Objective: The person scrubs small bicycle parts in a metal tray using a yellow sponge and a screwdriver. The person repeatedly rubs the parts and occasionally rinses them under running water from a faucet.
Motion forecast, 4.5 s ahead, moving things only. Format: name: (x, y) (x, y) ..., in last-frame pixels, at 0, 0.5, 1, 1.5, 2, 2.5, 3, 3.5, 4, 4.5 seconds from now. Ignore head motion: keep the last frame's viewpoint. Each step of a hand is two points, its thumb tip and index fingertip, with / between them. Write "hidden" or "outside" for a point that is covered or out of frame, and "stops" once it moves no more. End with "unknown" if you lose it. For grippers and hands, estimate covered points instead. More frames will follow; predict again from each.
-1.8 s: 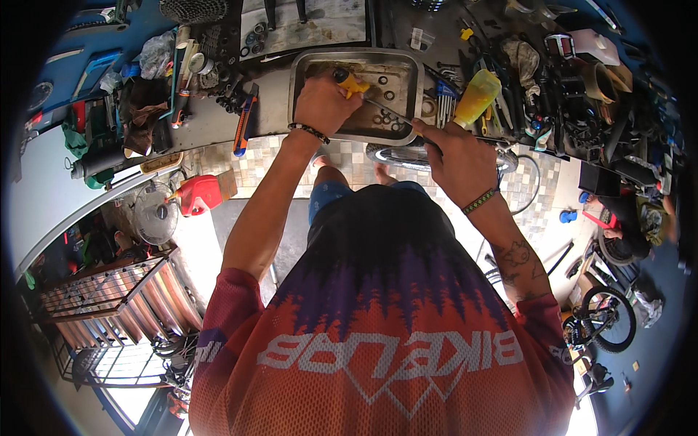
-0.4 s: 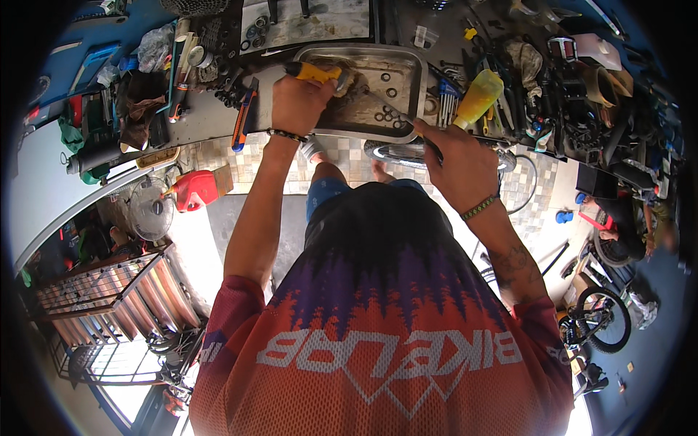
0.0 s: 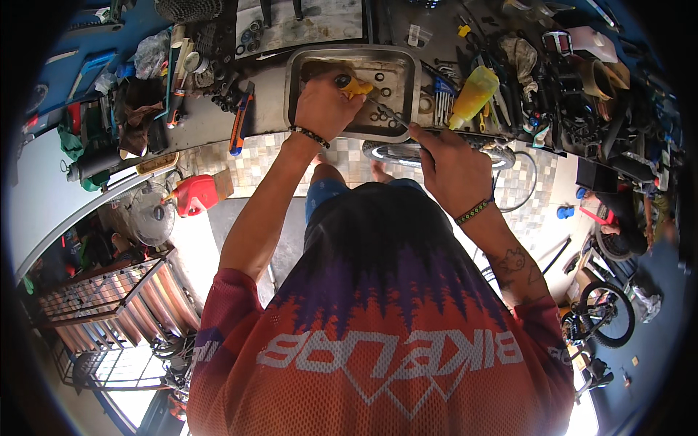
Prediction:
yellow-handled brush: (353, 86) (336, 80) (339, 82) (341, 84) (332, 80) (330, 84) (321, 79) (332, 80) (333, 88) (342, 88)
left hand: (355, 94)/(344, 79) (348, 94)/(336, 88) (348, 95)/(330, 93) (346, 95)/(328, 95) (345, 91)/(328, 93) (344, 90)/(327, 100) (341, 89)/(333, 79) (342, 89)/(336, 80) (353, 94)/(344, 89) (343, 88)/(346, 77)
right hand: (426, 153)/(413, 129) (422, 152)/(410, 128) (420, 155)/(409, 126) (420, 159)/(409, 126) (419, 158)/(409, 126) (404, 155)/(405, 124) (408, 153)/(406, 125) (413, 151)/(410, 126) (422, 147)/(411, 123) (426, 142)/(411, 119)

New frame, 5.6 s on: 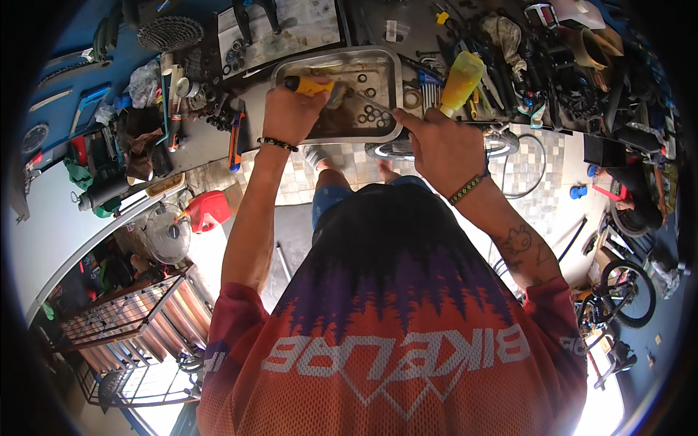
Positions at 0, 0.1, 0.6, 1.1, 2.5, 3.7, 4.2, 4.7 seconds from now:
yellow-handled brush: (313, 86) (329, 87) (325, 82) (324, 92) (322, 91) (314, 89) (321, 89) (320, 100)
screwdriver: (393, 112) (394, 111) (404, 113) (419, 115) (396, 123) stops
right hand: (416, 136)/(398, 114) (416, 134)/(398, 113) (428, 137)/(409, 115) (438, 138)/(424, 118) (417, 155)/(400, 122) (407, 149)/(398, 123) (411, 147)/(398, 123) (416, 142)/(401, 119)

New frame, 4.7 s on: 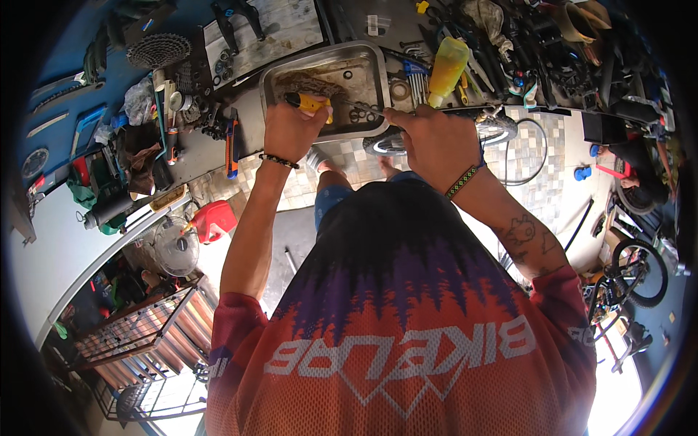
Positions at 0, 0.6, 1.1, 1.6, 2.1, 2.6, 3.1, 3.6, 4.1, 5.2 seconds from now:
yellow-handled brush: (310, 104) (303, 91) (309, 94) (306, 89) (306, 89) (314, 90) (302, 88) (292, 98) (315, 100) (314, 86)
left hand: (326, 106)/(320, 102) (325, 92)/(310, 100) (323, 90)/(307, 100) (319, 93)/(315, 86) (316, 92)/(315, 83) (326, 93)/(327, 83) (315, 95)/(315, 86) (304, 96)/(306, 90) (324, 101)/(323, 88) (323, 95)/(324, 83)

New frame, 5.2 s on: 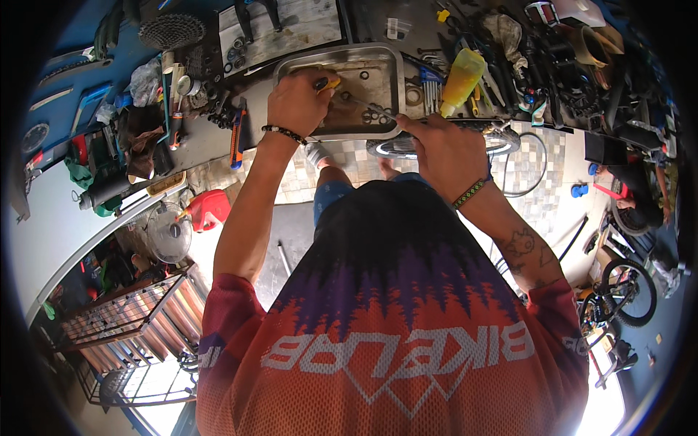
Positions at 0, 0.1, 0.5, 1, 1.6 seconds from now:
yellow-handled brush: (328, 84) (338, 88) (330, 87) (315, 85) (311, 86)
screwdriver: (396, 119) (397, 118) (412, 113) (413, 103) (402, 111)
small black ring: (364, 74) (364, 74) (364, 74) (362, 74) (356, 87)
left hand: (336, 94)/(339, 81) (338, 94)/(341, 81) (334, 93)/(336, 82) (324, 94)/(324, 84) (323, 96)/(323, 87)
right hand: (418, 141)/(401, 120) (418, 141)/(401, 120) (434, 139)/(418, 115) (433, 130)/(419, 106) (425, 134)/(409, 112)

